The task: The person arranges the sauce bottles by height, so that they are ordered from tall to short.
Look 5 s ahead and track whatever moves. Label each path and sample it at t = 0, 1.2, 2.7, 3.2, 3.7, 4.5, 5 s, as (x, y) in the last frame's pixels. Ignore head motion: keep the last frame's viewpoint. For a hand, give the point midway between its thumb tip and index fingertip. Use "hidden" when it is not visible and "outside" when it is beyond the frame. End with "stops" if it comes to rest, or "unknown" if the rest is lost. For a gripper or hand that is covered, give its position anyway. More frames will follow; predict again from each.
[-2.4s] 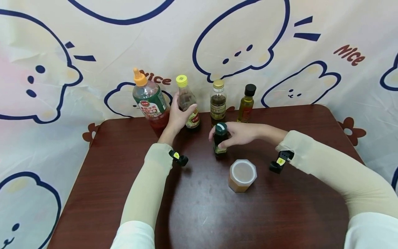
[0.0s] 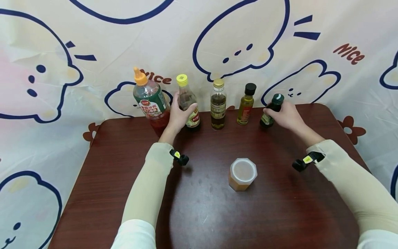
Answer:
right hand: (262, 108) (262, 106) (275, 108) (280, 121) (274, 140) (257, 167) (245, 172)

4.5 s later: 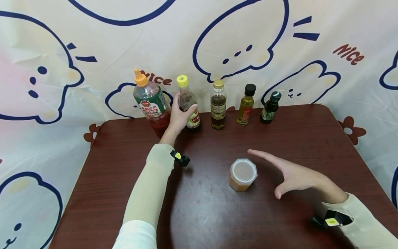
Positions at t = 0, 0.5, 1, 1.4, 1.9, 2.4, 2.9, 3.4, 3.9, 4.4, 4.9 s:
honey jar with translucent lid: (243, 175) (243, 175) (243, 175) (243, 175) (243, 176) (252, 169) (268, 158) (283, 143) (292, 128) (298, 115) (297, 111)
right hand: (257, 168) (245, 172) (235, 174) (233, 175) (232, 175) (243, 166) (261, 153) (276, 135) (286, 119) (293, 105) (293, 100)

